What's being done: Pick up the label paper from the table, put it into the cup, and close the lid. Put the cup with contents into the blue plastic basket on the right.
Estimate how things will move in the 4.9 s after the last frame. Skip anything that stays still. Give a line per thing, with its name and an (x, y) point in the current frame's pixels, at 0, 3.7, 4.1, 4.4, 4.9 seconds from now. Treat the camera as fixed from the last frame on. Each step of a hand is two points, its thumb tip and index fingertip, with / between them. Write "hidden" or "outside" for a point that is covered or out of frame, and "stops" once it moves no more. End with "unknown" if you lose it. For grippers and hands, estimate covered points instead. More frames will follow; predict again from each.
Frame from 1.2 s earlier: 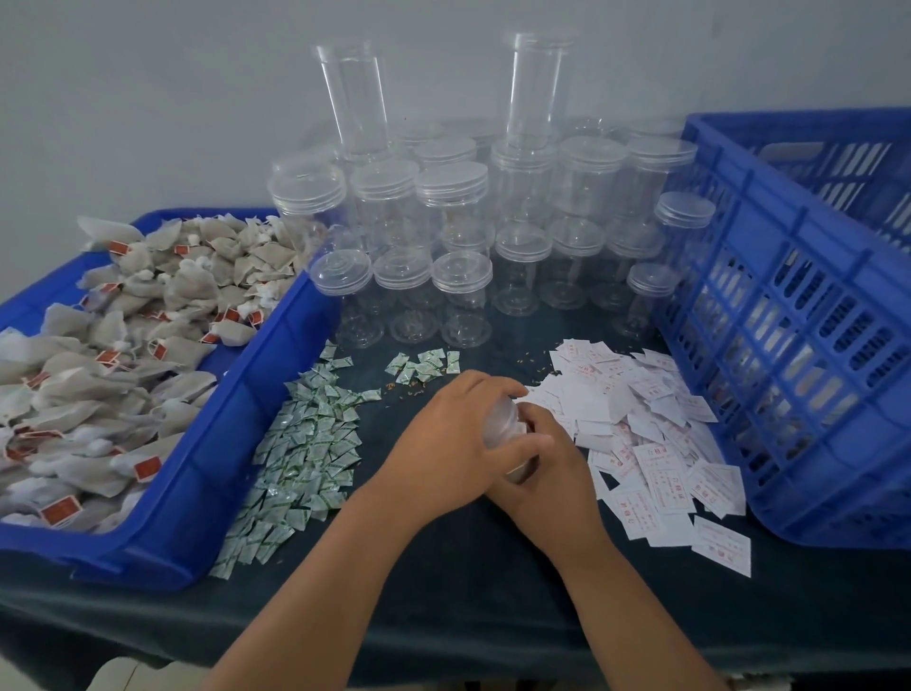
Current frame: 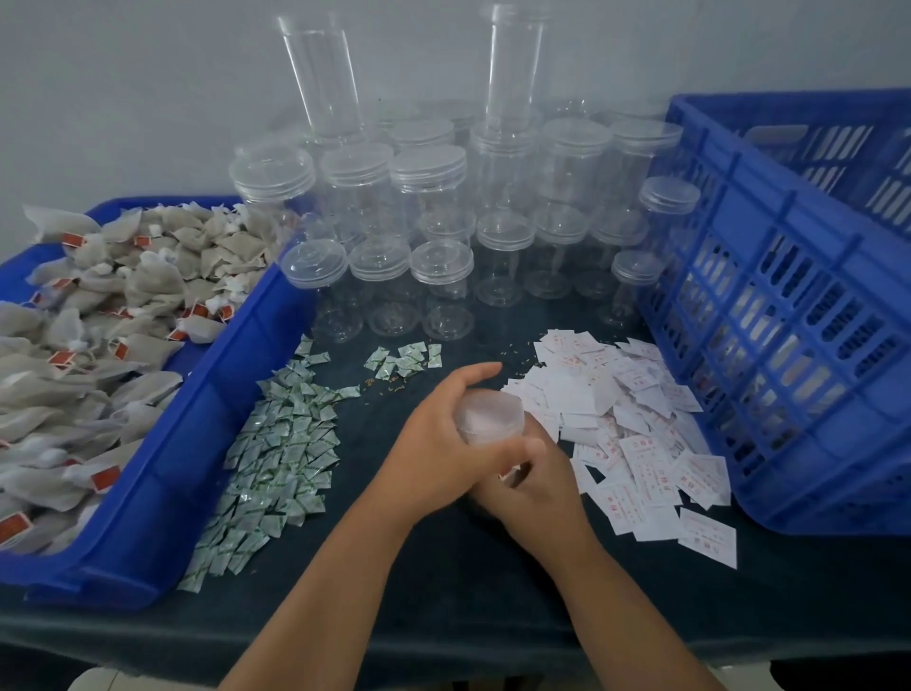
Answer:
left hand: (530, 440)/(502, 361) (576, 363)/(576, 385) (574, 364)/(571, 386) (574, 364)/(575, 386) (570, 353)/(569, 378)

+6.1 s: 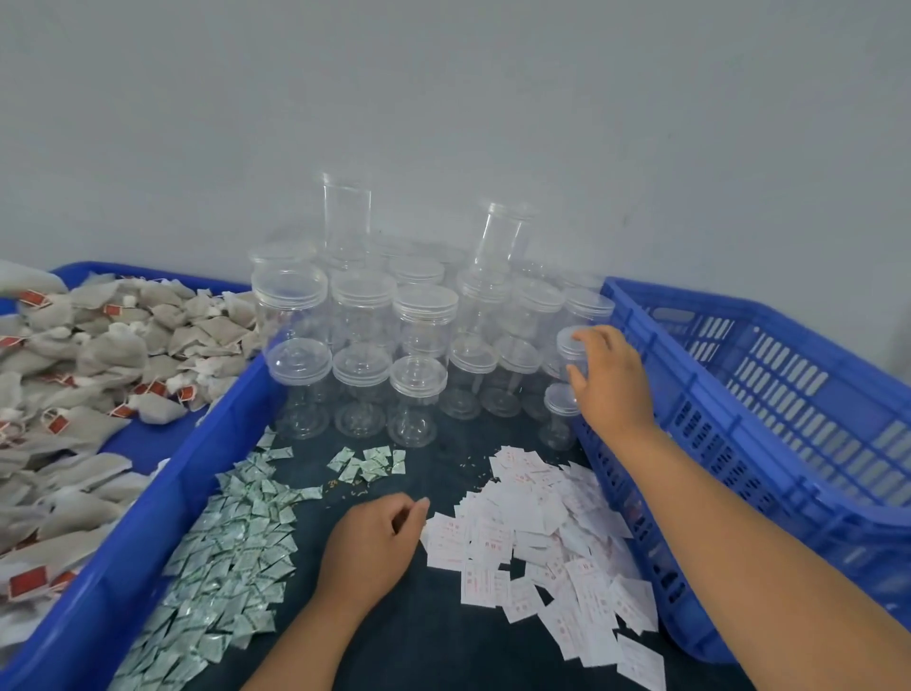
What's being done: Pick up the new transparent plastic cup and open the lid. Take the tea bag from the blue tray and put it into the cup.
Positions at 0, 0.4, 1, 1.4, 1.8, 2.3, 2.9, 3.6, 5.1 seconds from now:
small clear plastic jar: (571, 366) (431, 546) (442, 565) (454, 538) (453, 539) (441, 545) (439, 546) (425, 577) (428, 565)
clear round lid: (576, 341) (427, 504) (427, 525) (380, 537) (374, 550) stops
bunch of tea bags with red tags: hidden hidden hidden hidden hidden (123, 493) (127, 404) (406, 512) (424, 526)
left hand: (423, 500)/(402, 535) (429, 511)/(419, 463) (466, 535)/(420, 517) (381, 484)/(368, 525) (381, 463)/(367, 473) (105, 483)/(154, 462) (133, 392)/(128, 391) (419, 485)/(405, 473) (405, 507)/(418, 507)
right hand: (576, 368)/(580, 339) (419, 552)/(457, 471) (414, 582)/(437, 521) (424, 564)/(470, 506) (417, 576)/(458, 513) (404, 587)/(442, 523) (400, 592)/(432, 534) (392, 605)/(428, 533) (398, 595)/(431, 526)

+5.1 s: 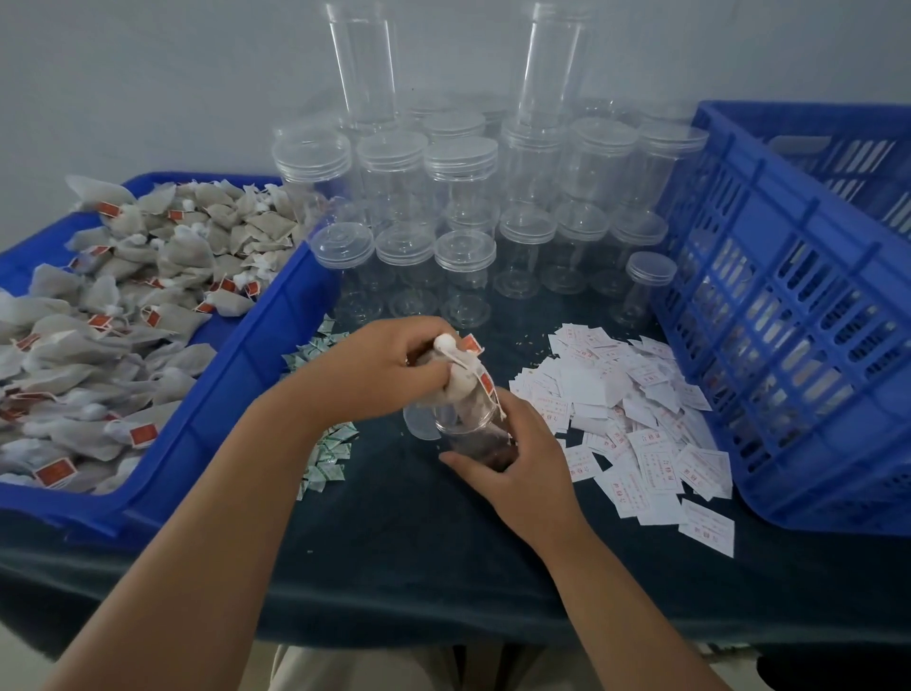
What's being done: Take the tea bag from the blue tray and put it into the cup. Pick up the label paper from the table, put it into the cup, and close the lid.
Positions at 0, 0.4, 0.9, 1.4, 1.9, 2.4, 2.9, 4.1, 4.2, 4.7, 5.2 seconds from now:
small clear plastic jar: (475, 427) (475, 434) (478, 426) (473, 420) (484, 414) (483, 427) (593, 391) (579, 392) (577, 393) (518, 409) (511, 409)
bunch of tea bags with red tags: (465, 389) (464, 414) (475, 418) (475, 424) (486, 420) (483, 433) (592, 401) (578, 404) (576, 403) (518, 419) (513, 422)
small green sachet: hidden hidden hidden hidden hidden (478, 397) (600, 364) (581, 364) (579, 363) (519, 394) hidden
white label paper with red print: hidden hidden hidden hidden hidden hidden (502, 419) (516, 428) (512, 410) (503, 349) (503, 384)
left hand: (445, 371)/(458, 371) (460, 389)/(451, 400) (466, 375)/(472, 388) (409, 325)/(418, 354) (346, 390)/(354, 389) (493, 369)/(470, 323) (494, 393)/(503, 393) (520, 438)/(508, 426) (514, 423)/(510, 400) (522, 365)/(512, 337) (495, 377)/(483, 365)
right hand: (446, 452)/(477, 392) (443, 456)/(473, 394) (443, 454)/(475, 394) (448, 452)/(478, 399) (454, 443)/(481, 397) (450, 448)/(481, 391) (554, 396)/(606, 374) (540, 393)/(596, 376) (538, 398)/(590, 379) (486, 421)/(529, 372) (480, 429)/(519, 377)

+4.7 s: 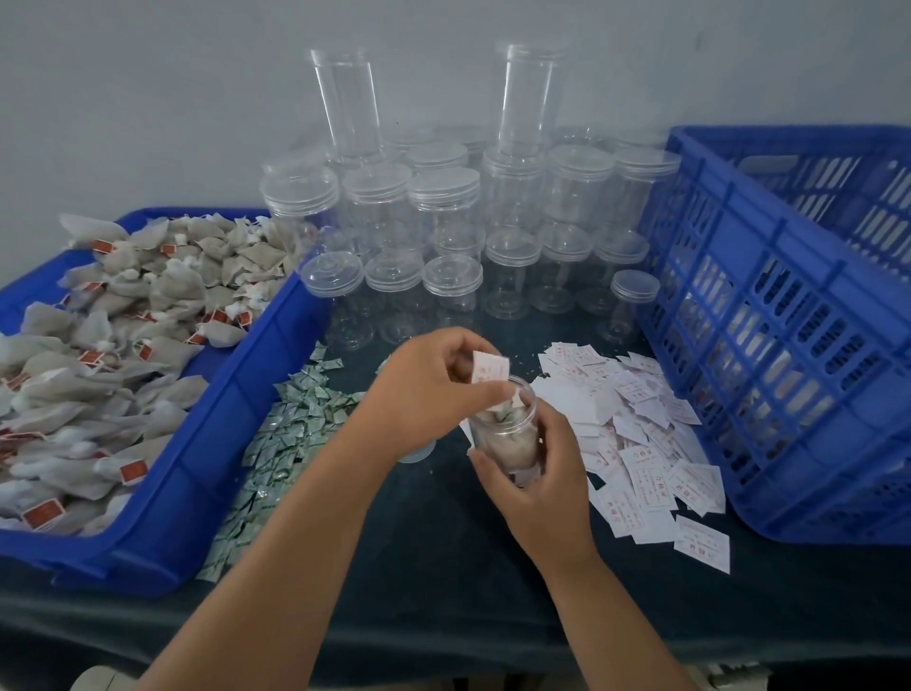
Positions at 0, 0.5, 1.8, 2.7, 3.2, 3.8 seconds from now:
small clear plastic jar: (508, 432) (501, 431) (488, 447) (490, 440) (495, 454) (492, 501)
clear round lid: (416, 446) (416, 446) (469, 414) (475, 404) (488, 419) (491, 443)
bunch of tea bags with red tags: (508, 442) (504, 444) (494, 462) (497, 452) (499, 469) (491, 523)
white label paper with red print: (490, 373) (491, 407) (472, 416) (478, 411) hidden hidden
left hand: (509, 388)/(498, 360) (484, 400)/(471, 389) (516, 448)/(497, 373) (517, 420)/(491, 359) (542, 443)/(500, 370) (525, 478)/(518, 390)
right hand: (477, 444)/(517, 393) (471, 453)/(508, 399) (460, 467)/(482, 416) (463, 465)/(476, 415) (462, 478)/(474, 433) (465, 505)/(455, 457)

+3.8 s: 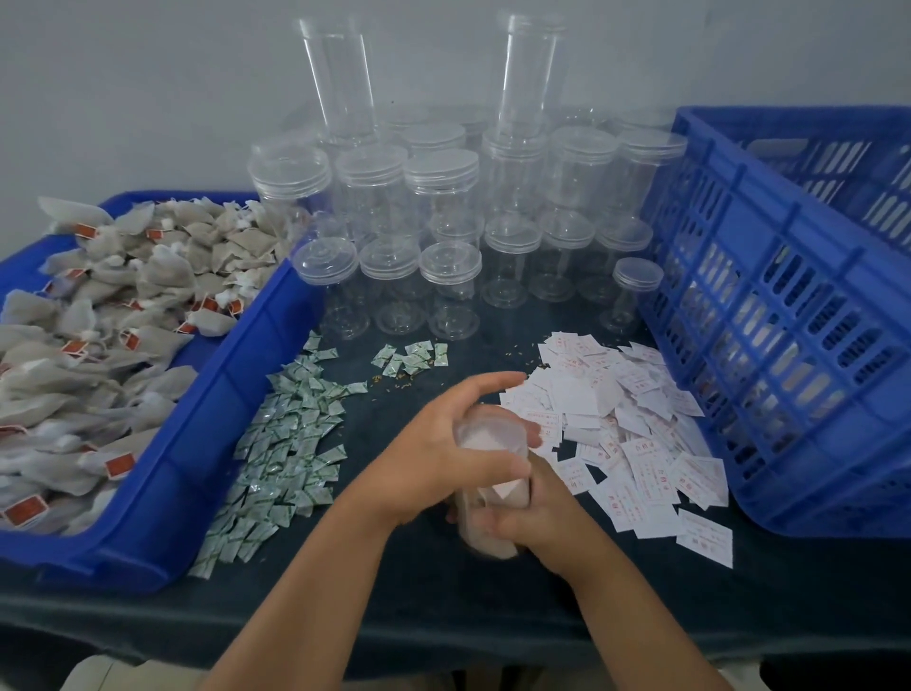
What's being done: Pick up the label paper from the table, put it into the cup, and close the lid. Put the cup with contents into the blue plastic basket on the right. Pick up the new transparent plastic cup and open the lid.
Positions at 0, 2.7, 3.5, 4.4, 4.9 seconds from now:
small clear plastic jar: (628, 298) (628, 298) hidden (486, 432) (500, 435)
clear round lid: (638, 274) (638, 274) hidden (479, 407) (481, 401)
left hand: (526, 474)/(518, 382) (600, 321)/(596, 339) (450, 372)/(446, 400) (430, 364)/(460, 378) (498, 390)/(478, 380)
right hand: (463, 501)/(453, 450) (787, 199)/(791, 211) (586, 304)/(631, 258) (445, 446)/(485, 399) (463, 453)/(490, 397)

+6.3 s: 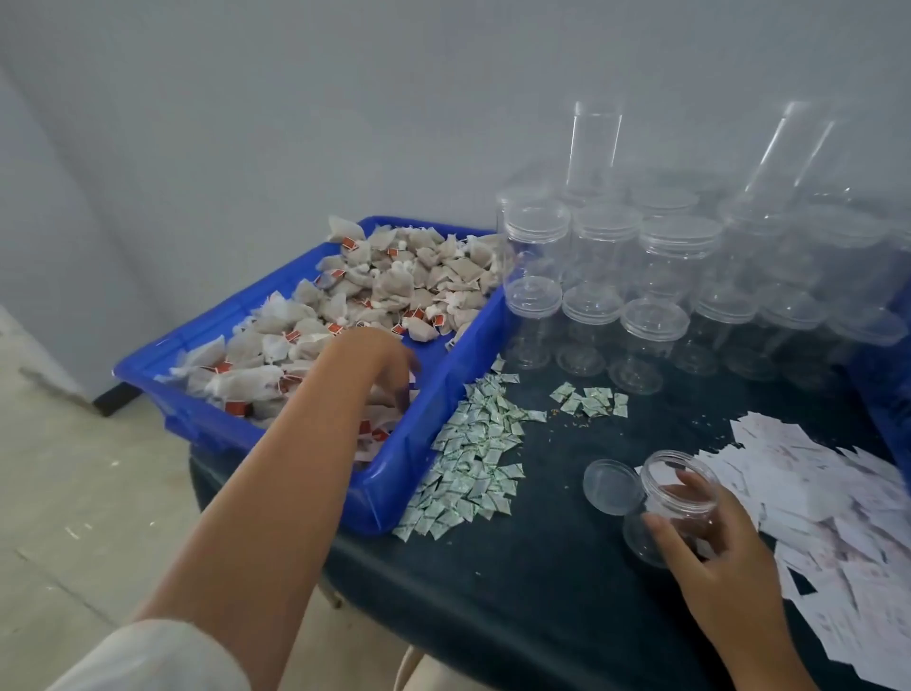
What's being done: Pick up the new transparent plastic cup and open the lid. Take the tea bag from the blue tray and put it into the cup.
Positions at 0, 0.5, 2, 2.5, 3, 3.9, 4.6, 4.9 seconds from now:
small clear plastic jar: (672, 510) (676, 505) (675, 506) (675, 510) (693, 512) (694, 508) stops
bunch of tea bags with red tags: (387, 398) (408, 380) (564, 377) (653, 421) (664, 459) (691, 477) (696, 495) (682, 489)
single tea bag with red tag: hidden hidden (608, 412) hidden hidden (648, 408) stops
left hand: (392, 400)/(413, 369) (434, 362)/(414, 357) (580, 343)/(575, 350) (672, 378)/(652, 384) (670, 471)/(660, 442) (737, 455)/(669, 453) (683, 435)/(697, 448) (638, 438)/(656, 417)
right hand: (651, 526)/(672, 474) (657, 517)/(674, 474) (645, 508)/(674, 478) (641, 517)/(667, 476) (643, 512)/(678, 485) (657, 505)/(688, 476) (660, 509)/(687, 470) (662, 503)/(691, 466)

